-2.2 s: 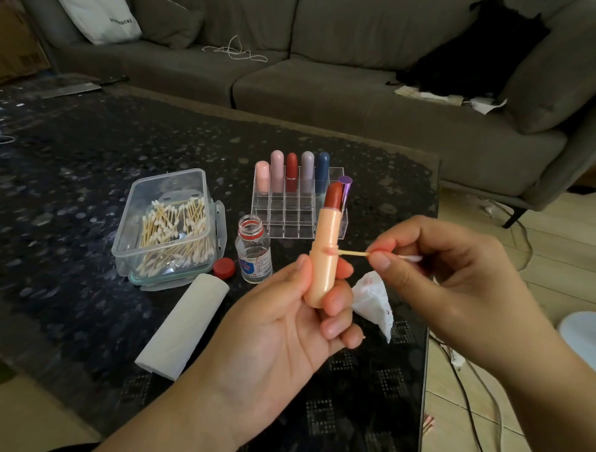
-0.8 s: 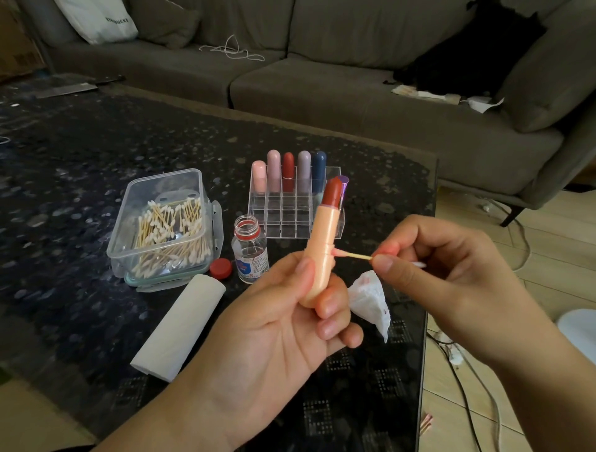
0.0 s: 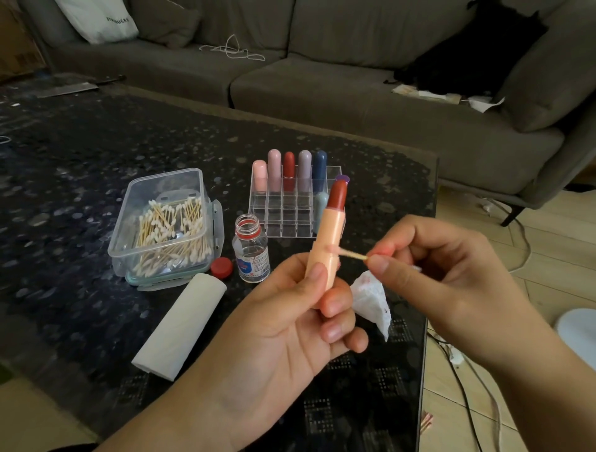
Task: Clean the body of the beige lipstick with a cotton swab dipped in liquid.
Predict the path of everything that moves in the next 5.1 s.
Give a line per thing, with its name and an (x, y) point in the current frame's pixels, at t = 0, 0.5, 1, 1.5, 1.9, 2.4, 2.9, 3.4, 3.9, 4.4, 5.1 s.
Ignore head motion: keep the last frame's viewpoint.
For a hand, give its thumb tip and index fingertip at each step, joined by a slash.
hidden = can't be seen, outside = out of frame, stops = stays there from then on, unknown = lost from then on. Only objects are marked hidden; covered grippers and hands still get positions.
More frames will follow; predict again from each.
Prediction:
beige lipstick: (328, 244) (328, 247) (332, 247) (332, 247) (332, 244) (329, 244) (333, 248) (336, 248) (333, 248) (335, 253) (276, 254)
pink-stained cotton swab: (372, 259) (373, 256) (373, 261) (364, 263) (369, 259) (370, 259) (362, 263) (374, 253) (376, 256) (372, 263) (366, 277)
left hand: (334, 271)/(345, 272) (326, 265)/(356, 269) (329, 263)/(366, 272) (341, 276)/(353, 268) (328, 267)/(361, 269) (338, 278)/(348, 274) (321, 262)/(365, 274) (314, 258)/(364, 273) (330, 267)/(356, 270) (316, 260)/(363, 281) (290, 271)/(287, 261)
right hand: (376, 267)/(375, 277) (369, 264)/(373, 275) (376, 266)/(376, 279) (368, 266)/(361, 283) (375, 259)/(363, 277) (377, 259)/(368, 276) (369, 264)/(358, 276) (380, 256)/(372, 271) (381, 257)/(373, 275) (376, 263)/(370, 283) (359, 273)/(358, 284)

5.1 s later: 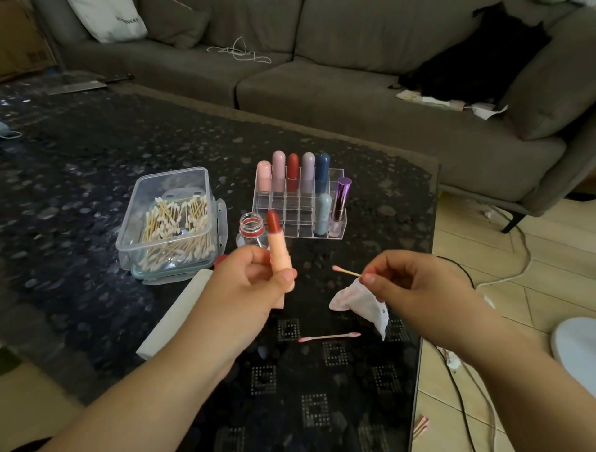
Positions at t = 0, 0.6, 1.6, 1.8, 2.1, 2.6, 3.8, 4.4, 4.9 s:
beige lipstick: (279, 252) (310, 276) (305, 281) stops
pink-stained cotton swab: (365, 277) (371, 274) (377, 278) (379, 277) (377, 278) (339, 300) (345, 307) (347, 295) (335, 313)
left hand: (291, 268)/(289, 259) (318, 288)/(312, 277) (317, 288)/(301, 267) (290, 299)/(283, 252) (283, 294)/(289, 276) (272, 308)/(306, 295) (280, 312)/(300, 281) (284, 317)/(307, 287) (283, 315)/(299, 291)
right hand: (359, 272)/(357, 283) (364, 275)/(364, 281) (368, 281)/(371, 290) (370, 283)/(374, 288) (370, 284)/(374, 287) (329, 314)/(336, 314) (335, 320)/(350, 330) (336, 309)/(346, 319) (325, 326)/(338, 334)

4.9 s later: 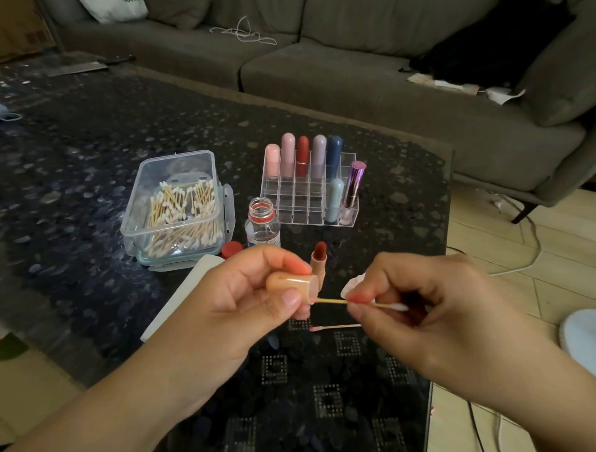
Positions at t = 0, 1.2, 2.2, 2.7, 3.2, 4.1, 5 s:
beige lipstick: (318, 267) (318, 267) (318, 267) (318, 267) (318, 267) (318, 267) (348, 272)
beige lipstick cap: (292, 287) (294, 290) (288, 280) (289, 286) (271, 276) (280, 279) hidden
pink-stained cotton swab: (355, 303) (348, 301) (362, 287) (357, 284) (391, 256) (344, 266) (344, 266)
left hand: (301, 304)/(316, 279) (307, 315)/(326, 273) (303, 311)/(319, 269) (296, 304)/(321, 276) (285, 285)/(294, 259) (291, 277)/(290, 243) (343, 277)/(361, 276)
right hand: (344, 316)/(358, 324) (340, 311)/(346, 321) (348, 300)/(359, 311) (344, 300)/(357, 312) (387, 259)/(386, 264) (330, 274)/(318, 245) (357, 253)/(334, 258)

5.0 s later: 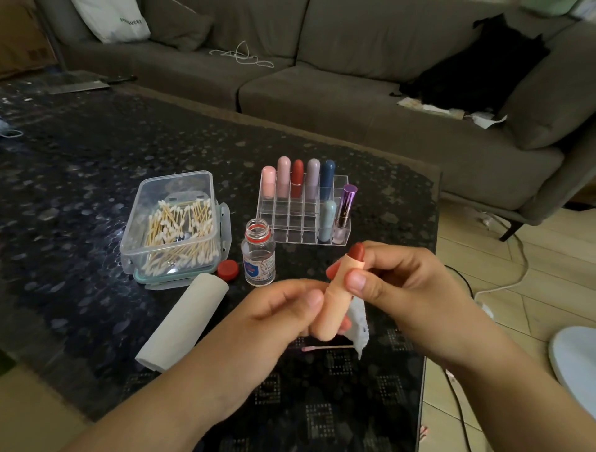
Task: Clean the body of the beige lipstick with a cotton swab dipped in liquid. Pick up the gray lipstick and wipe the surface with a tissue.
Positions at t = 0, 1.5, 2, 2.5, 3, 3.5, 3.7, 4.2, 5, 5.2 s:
beige lipstick: (339, 294) (335, 286) (340, 269) (323, 272) (328, 292) (319, 261) (354, 159) (343, 181) stops
beige lipstick cap: hidden (276, 298) (295, 265) (288, 260) (301, 271) (329, 231) (372, 130) (346, 158) (343, 169) (343, 169)
gray lipstick: (326, 227) (326, 227) (326, 227) (326, 227) (326, 227) (326, 227) (326, 227) (326, 227) (326, 227) (328, 213)
gray lipstick cap: (329, 208) (329, 208) (329, 208) (329, 208) (329, 208) (329, 208) (329, 208) (329, 208) (329, 208) (331, 190)
left hand: (334, 300)/(352, 298) (287, 291)/(290, 262) (299, 269)/(316, 247) (300, 260)/(298, 249) (309, 282)/(316, 253) (301, 249)/(300, 222) (293, 207)/(291, 191) (290, 167)/(293, 149) (298, 186)/(299, 174) (291, 180)/(292, 167)
right hand: (346, 278)/(326, 281) (336, 267)/(330, 268) (337, 264)/(321, 270) (328, 268)/(319, 269) (323, 278)/(310, 251) (310, 251)/(313, 232) (346, 150)/(359, 130) (339, 171)/(338, 162) (317, 210)/(324, 200) (319, 195)/(321, 185)

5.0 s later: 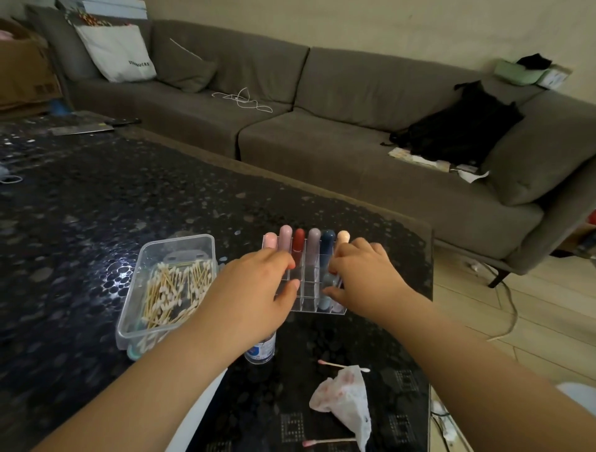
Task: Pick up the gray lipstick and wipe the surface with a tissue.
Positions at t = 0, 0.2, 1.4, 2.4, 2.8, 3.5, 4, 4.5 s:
gray lipstick: (325, 300) (329, 288) (292, 378) (294, 369) (323, 380) (336, 385) (334, 382) (337, 392)
gray lipstick cap: (329, 281) (333, 268) (362, 356) (301, 411) hidden hidden hidden hidden
left hand: (303, 271)/(303, 255) (297, 268)/(297, 251) (292, 395)/(293, 400) (298, 391)/(298, 380) (331, 400)/(331, 391) (342, 403)/(348, 400) (343, 408)/(343, 393) (330, 387)/(366, 427)
right hand: (318, 282)/(325, 270) (321, 272)/(323, 258) (346, 353)/(348, 351) (319, 366)/(316, 349) (347, 376)/(329, 359) (352, 365)/(333, 351) (351, 368)/(332, 353) (357, 369)/(334, 354)

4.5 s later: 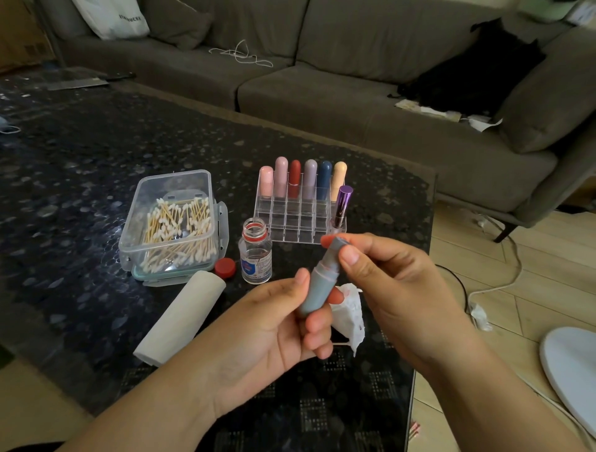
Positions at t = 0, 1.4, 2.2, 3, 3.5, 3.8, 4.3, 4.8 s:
gray lipstick: (323, 277) (327, 273) (329, 280) (333, 274) (327, 271) (332, 270) (321, 268) (307, 273)
crumpled stained white tissue: (347, 313) (347, 313) (347, 313) (347, 313) (347, 313) (347, 313) (347, 313) (335, 314)
left hand: (315, 268)/(350, 302) (319, 276)/(337, 287) (321, 267)/(347, 300) (330, 276)/(353, 304) (341, 283)/(353, 289) (340, 280)/(347, 292) (329, 275)/(341, 288) (314, 286)/(318, 281)
right hand: (342, 254)/(320, 242) (326, 261)/(318, 243) (346, 255)/(320, 253) (343, 255)/(318, 252) (338, 250)/(314, 253) (347, 253)/(321, 259) (351, 259)/(327, 244) (341, 306)/(350, 302)

